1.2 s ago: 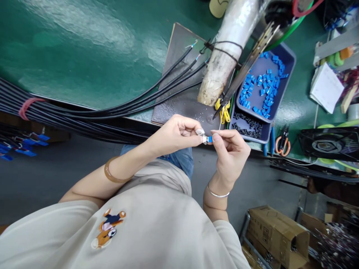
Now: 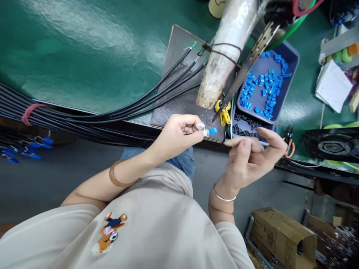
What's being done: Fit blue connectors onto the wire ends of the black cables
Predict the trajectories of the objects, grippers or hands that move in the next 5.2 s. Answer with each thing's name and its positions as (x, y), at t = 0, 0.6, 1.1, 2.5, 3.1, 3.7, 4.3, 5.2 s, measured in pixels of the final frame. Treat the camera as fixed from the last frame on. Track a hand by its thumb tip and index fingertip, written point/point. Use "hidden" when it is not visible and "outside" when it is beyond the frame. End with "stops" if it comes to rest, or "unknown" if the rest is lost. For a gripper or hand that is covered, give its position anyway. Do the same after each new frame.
black cable: (190, 131) (192, 122) (191, 121) (192, 127) stops
blue connector: (213, 131) (215, 121) (213, 121) (214, 126) stops
thin silver solder wire: (232, 129) (216, 127) (214, 127) hidden hidden hidden hidden hidden
left hand: (208, 136)/(199, 138) (211, 125)/(207, 126) (211, 124)/(206, 125) (208, 128)/(205, 131) (208, 124)/(208, 124) (207, 129)/(205, 131) (208, 129)/(207, 132) (207, 125)/(205, 128)
right hand: (246, 139)/(257, 130) (217, 134)/(219, 136) (216, 133)/(217, 135) stops

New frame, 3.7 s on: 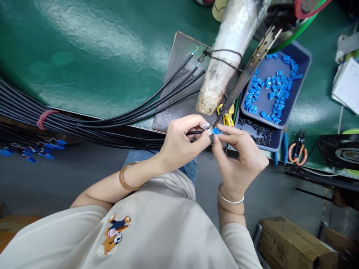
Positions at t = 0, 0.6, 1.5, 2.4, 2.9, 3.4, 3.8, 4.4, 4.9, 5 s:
black cable: (194, 132) (194, 133) (194, 132) (195, 141) (185, 164) hidden hidden hidden hidden hidden
blue connector: (217, 131) (216, 132) (216, 130) (215, 137) (198, 169) hidden hidden hidden hidden hidden
black cable: (183, 98) (183, 98) (183, 98) (183, 98) (183, 98) (186, 117) (192, 175) (193, 184) (172, 135) (172, 137)
thin silver solder wire: hidden hidden hidden (229, 125) (239, 130) (259, 112) (271, 101) (267, 129) (286, 97) (277, 98)
left hand: (208, 134)/(206, 137) (209, 135)/(208, 138) (208, 131)/(206, 134) (206, 143)/(209, 141) (195, 163)/(199, 162) (184, 119)/(185, 120) (204, 188)/(202, 191) (192, 181)/(192, 191) (192, 137)/(184, 137) (193, 140)/(186, 139)
right hand: (216, 139)/(216, 140) (216, 138)/(216, 140) (216, 137)/(217, 139) (218, 142)/(220, 144) (250, 154)/(252, 155) unknown

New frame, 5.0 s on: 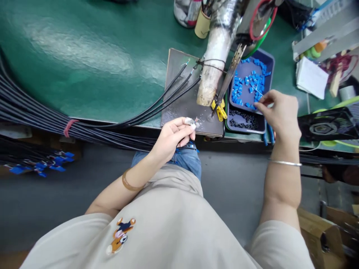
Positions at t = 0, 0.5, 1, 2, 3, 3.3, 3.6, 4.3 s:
black cable: (183, 126) (194, 128) (198, 132) (196, 126) stops
blue connector: hidden hidden (235, 123) (215, 128) (215, 121) (215, 122) (212, 123) (233, 120)
thin silver solder wire: (255, 90) (245, 98) (233, 107) (225, 119) hidden hidden hidden (224, 120)
left hand: (198, 127)/(192, 129) (207, 131)/(202, 131) (211, 138)/(206, 141) (208, 127)/(204, 129) (209, 130)/(204, 132) (210, 132)/(206, 133) (209, 133)/(205, 134) (207, 129)/(203, 131)
right hand: (276, 89)/(263, 108) (266, 93)/(252, 99) (237, 125)/(241, 127) (219, 131)/(222, 133) (214, 130)/(215, 126) (214, 130)/(216, 127) (211, 131)/(213, 129) (229, 127)/(229, 129)

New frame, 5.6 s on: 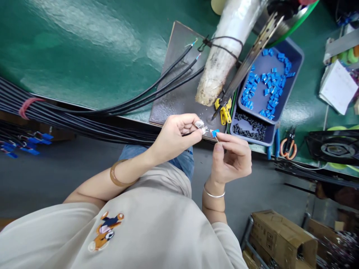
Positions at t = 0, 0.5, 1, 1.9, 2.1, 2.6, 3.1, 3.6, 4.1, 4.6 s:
black cable: (188, 131) (190, 130) (192, 124) stops
blue connector: (215, 133) (219, 131) (214, 122) (215, 120) (215, 121) (213, 121) (215, 122) (214, 121) (212, 123) (215, 122)
thin silver solder wire: (216, 137) (225, 123) (222, 118) (223, 117) (220, 121) (213, 128) hidden hidden hidden hidden
left hand: (206, 134)/(199, 135) (207, 134)/(200, 135) (207, 124)/(202, 130) (207, 121)/(199, 128) (206, 121)/(202, 129) (205, 122)/(201, 130) (206, 123)/(201, 130) (205, 122)/(205, 129) (204, 123)/(202, 130) (207, 123)/(206, 128)
right hand: (216, 142)/(219, 144) (221, 141)/(223, 142) (210, 134)/(211, 137) (210, 133)/(211, 136) (213, 131)/(214, 130) (212, 132)/(213, 133) (212, 129)/(213, 128) (211, 130)/(213, 129) (210, 131)/(212, 134) (211, 129)/(213, 130)

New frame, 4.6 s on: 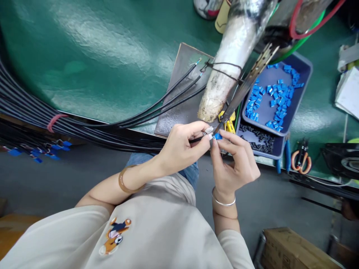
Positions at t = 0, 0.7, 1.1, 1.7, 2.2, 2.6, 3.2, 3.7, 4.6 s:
black cable: (196, 139) (190, 144) (187, 146) (188, 153) (188, 154) (187, 154) (190, 153) (192, 163) (190, 162)
blue connector: (218, 137) (220, 145) (213, 146) (210, 153) (209, 155) (211, 154) (214, 154) (213, 153) hidden
thin silver solder wire: hidden (229, 132) (224, 133) (230, 140) (226, 142) (226, 143) (232, 146) (233, 145) (261, 101)
left hand: (210, 137)/(209, 142) (208, 146)/(201, 151) (206, 147)/(200, 151) (209, 158)/(202, 159) (208, 158)/(201, 161) (208, 161)/(201, 163) (206, 158)/(205, 161) (205, 161)/(206, 164) (207, 165)/(208, 170)
right hand: (214, 143)/(216, 145) (228, 144)/(232, 146) (218, 147)/(220, 148) (213, 154)/(211, 151) (212, 156)/(209, 154) (211, 157)/(208, 156) (218, 161)/(218, 157) (212, 159)/(212, 161) (248, 138)/(250, 139)

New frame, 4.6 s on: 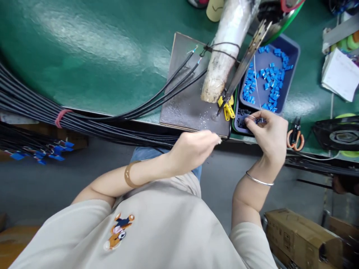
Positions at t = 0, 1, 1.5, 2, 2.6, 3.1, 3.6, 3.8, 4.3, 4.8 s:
black cable: (196, 145) (198, 130) (196, 131) (195, 130) (194, 130) (192, 128) (193, 128) (192, 128) (194, 136) (197, 135)
thin silver solder wire: (256, 84) (226, 118) (228, 122) (229, 121) hidden hidden hidden hidden (228, 123) (224, 121)
left hand: (212, 145)/(214, 150) (216, 132)/(212, 134) (209, 139)/(210, 131) (211, 133)/(208, 133) (210, 136)/(207, 134) (210, 135)/(208, 133) (210, 132)/(207, 133) (211, 132)/(207, 131) (213, 142)/(207, 140) (214, 138)/(207, 136)
right hand: (246, 121)/(249, 121) (219, 128)/(218, 129) (221, 130)/(223, 128) (216, 132)/(217, 132) (214, 132)/(214, 134) (214, 135)/(211, 136) (216, 137)/(212, 130) (221, 136)/(220, 129) (223, 132)/(218, 144) (224, 128)/(219, 140)

